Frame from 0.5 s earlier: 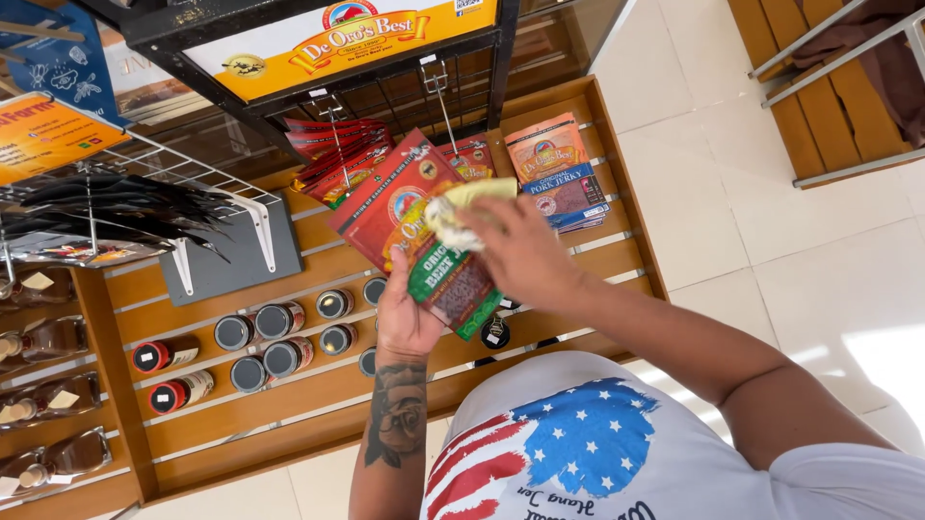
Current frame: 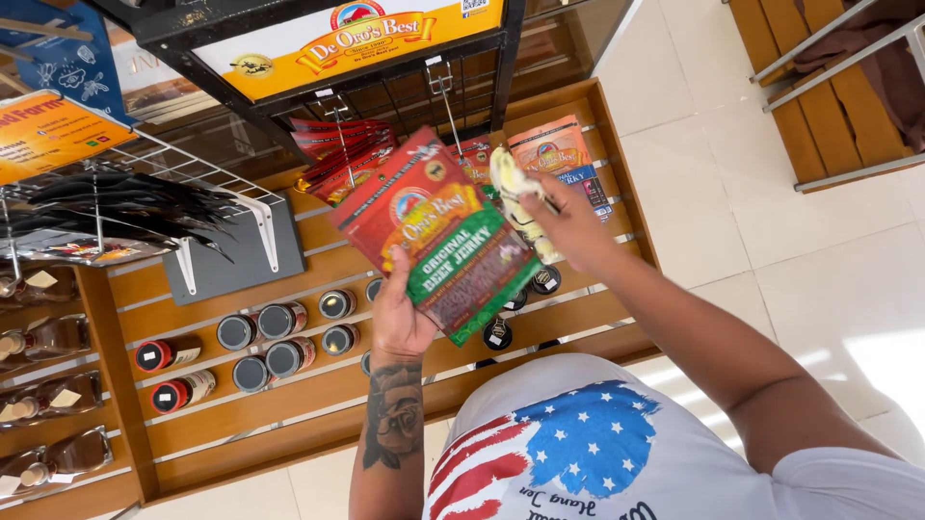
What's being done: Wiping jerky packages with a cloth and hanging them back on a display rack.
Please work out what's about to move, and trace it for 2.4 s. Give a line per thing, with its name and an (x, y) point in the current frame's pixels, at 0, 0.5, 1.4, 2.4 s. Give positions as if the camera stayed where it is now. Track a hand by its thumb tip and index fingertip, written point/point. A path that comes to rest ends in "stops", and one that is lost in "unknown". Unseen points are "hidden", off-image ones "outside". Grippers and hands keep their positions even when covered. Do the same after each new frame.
red and green beef jerky package: (438, 237) (381, 247) (420, 272) (465, 249)
pale yellow cloth: (517, 195) (440, 275) (434, 205) (509, 221)
left hand: (394, 249)/(417, 234) (357, 247)/(375, 229) (388, 273)/(384, 256) (445, 263)/(422, 243)
right hand: (522, 205)/(513, 181) (466, 303)/(438, 253) (465, 240)/(427, 197) (490, 241)/(479, 208)

